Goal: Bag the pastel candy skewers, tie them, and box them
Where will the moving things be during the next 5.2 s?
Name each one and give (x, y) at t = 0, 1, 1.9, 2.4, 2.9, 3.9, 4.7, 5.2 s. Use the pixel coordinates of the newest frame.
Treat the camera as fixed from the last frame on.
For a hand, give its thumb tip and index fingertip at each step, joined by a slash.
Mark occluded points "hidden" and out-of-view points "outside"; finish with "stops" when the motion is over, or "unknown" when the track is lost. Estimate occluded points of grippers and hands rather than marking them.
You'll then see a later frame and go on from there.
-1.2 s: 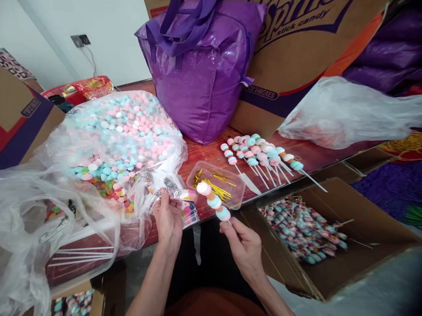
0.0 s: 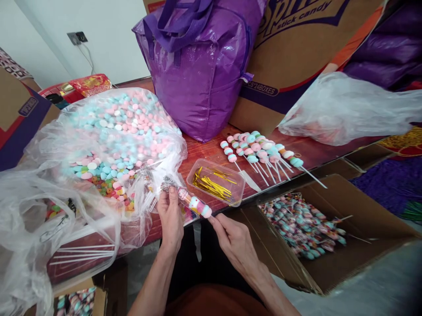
pastel candy skewer: (194, 204) (185, 193) (183, 198) (182, 197) (181, 187) (167, 190) (173, 185) (172, 186)
clear printed candy bag: (184, 196) (180, 188) (178, 193) (178, 193) (179, 185) (166, 187) (173, 182) (172, 183)
left hand: (176, 187)/(180, 190) (181, 186)/(184, 188) (178, 186)/(180, 189) (181, 188)/(184, 190) (189, 195)/(198, 198) (173, 201)/(176, 206) (175, 200)/(172, 199) (174, 201)/(169, 200)
right hand: (212, 218)/(221, 236) (196, 208)/(198, 228) (200, 220)/(206, 238) (198, 219)/(198, 232) (193, 212)/(193, 225) (184, 211)/(192, 233) (199, 180)/(198, 180) (209, 176)/(202, 178)

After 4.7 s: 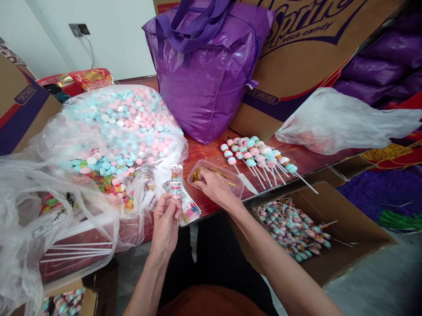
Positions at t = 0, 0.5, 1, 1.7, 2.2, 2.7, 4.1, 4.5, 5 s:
pastel candy skewer: (176, 183) (174, 185) (204, 190) (214, 195) (230, 208) (258, 212) (296, 234) (305, 235) hidden
clear printed candy bag: (176, 181) (174, 182) (204, 187) (215, 192) (231, 205) (258, 211) (296, 232) (306, 233) hidden
gold twist tie: hidden (204, 172) (196, 206) (209, 214) (225, 228) (250, 230) (295, 249) (300, 259) hidden
left hand: (178, 199)/(174, 198) (177, 199)/(170, 199) (199, 208)/(196, 207) (212, 211)/(206, 212) (230, 226)/(218, 231) unknown
right hand: (199, 180)/(198, 181) (210, 177)/(203, 178) (200, 206)/(201, 215) (212, 214)/(212, 222) (230, 226)/(232, 233) (254, 229)/(257, 239) (311, 252)/(302, 258) (306, 270)/(291, 275) (283, 258)/(277, 254)

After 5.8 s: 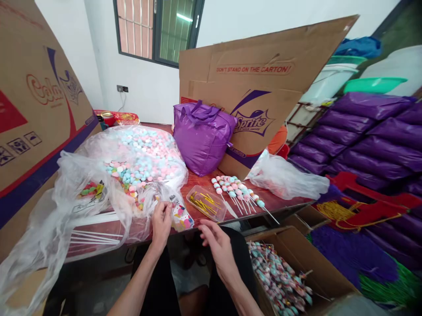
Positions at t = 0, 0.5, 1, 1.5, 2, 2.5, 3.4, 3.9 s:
pastel candy skewer: hidden hidden hidden hidden hidden hidden (216, 193) (213, 203)
clear printed candy bag: (178, 213) (187, 221) (197, 213) (198, 219) (202, 206) (204, 200) (188, 190) (187, 191)
left hand: (169, 205)/(172, 210) (185, 221)/(186, 236) (199, 205)/(195, 211) (194, 209)/(190, 210) (194, 199)/(192, 202) (196, 192)/(192, 195) (180, 183)/(179, 190) (181, 183)/(180, 192)
right hand: (202, 225)/(200, 221) (197, 213)/(197, 220) (209, 205)/(213, 219) (208, 213)/(207, 226) (215, 202)/(213, 216) (216, 198)/(221, 213) (231, 202)/(227, 204) (230, 215)/(227, 214)

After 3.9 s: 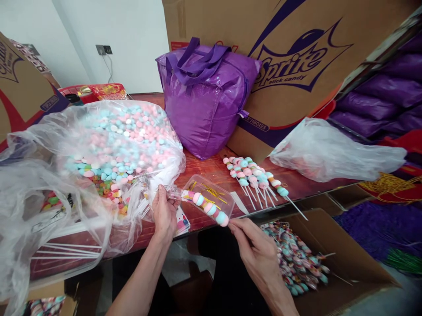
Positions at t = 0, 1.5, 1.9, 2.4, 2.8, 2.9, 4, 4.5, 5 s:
pastel candy skewer: (210, 208) (199, 212) (192, 206) (187, 202) (185, 197) (183, 197) (178, 192) (181, 188) (182, 188)
clear printed candy bag: (173, 193) hidden (188, 201) (184, 198) (182, 193) (181, 193) (178, 190) (181, 185) (182, 185)
right hand: (233, 226)/(228, 226) (221, 231)/(217, 232) (211, 226)/(205, 229) (203, 224)/(199, 229) (197, 224)/(197, 236) (195, 223)/(195, 235) (209, 196)/(208, 199) (208, 197)/(208, 198) (206, 194)/(204, 197)

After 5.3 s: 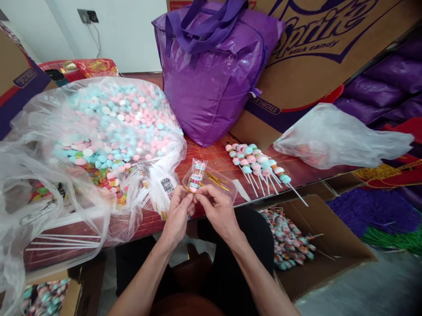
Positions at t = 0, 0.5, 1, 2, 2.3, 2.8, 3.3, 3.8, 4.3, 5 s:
pastel candy skewer: (196, 177) (198, 178) (204, 183) (194, 179) (192, 191) (217, 189) hidden hidden hidden hidden
clear printed candy bag: (197, 175) (199, 175) (204, 180) (194, 176) (192, 189) (215, 187) hidden hidden hidden hidden
gold twist tie: (190, 191) (189, 191) (198, 205) (192, 199) (187, 198) (233, 216) hidden hidden hidden hidden
clear printed candy bag: hidden hidden hidden hidden hidden (174, 193) (188, 205) (196, 201) (196, 199) (184, 189)
left hand: (195, 192)/(191, 194) (196, 191)/(194, 194) (200, 201)/(199, 205) (189, 190)/(197, 192) (176, 191)/(191, 206) (193, 205)/(192, 201) (188, 197)/(183, 203) (195, 197)/(197, 201) (190, 187)/(185, 195) (174, 176)/(173, 186)
right hand: (199, 194)/(195, 198) (201, 196)/(199, 201) (202, 201)/(202, 206) (202, 198)/(195, 201) (200, 197)/(194, 202) (239, 226)/(236, 228) (205, 212)/(206, 206) (209, 198)/(212, 211) (217, 195)/(221, 216) (255, 156)/(253, 159)

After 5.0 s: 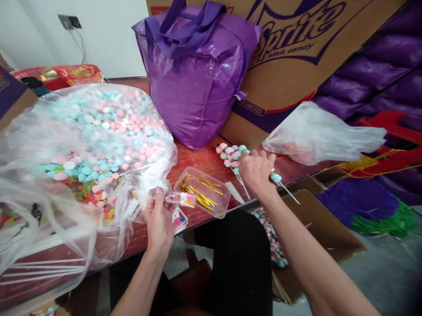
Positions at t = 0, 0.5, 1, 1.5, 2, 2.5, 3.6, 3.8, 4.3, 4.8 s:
pastel candy skewer: hidden (205, 171) (204, 168) (208, 201) (205, 206) (203, 209) (202, 206) (201, 211) (206, 205) (199, 211)
clear printed candy bag: (174, 197) (169, 195) (168, 193) (167, 192) (164, 194) (164, 194) (165, 193) (162, 194) (162, 193) (165, 195)
left hand: (162, 186)/(163, 196) (159, 186)/(159, 196) (155, 185)/(157, 194) (157, 184)/(159, 193) (149, 187)/(153, 193) stops
right hand: (244, 157)/(242, 160) (220, 168)/(224, 171) (218, 175)/(216, 180) (234, 215)/(229, 217) (231, 221)/(227, 222) (226, 221)/(222, 223) (225, 222)/(219, 222) (223, 225)/(220, 228) (226, 225)/(223, 226) (224, 228)/(218, 228)

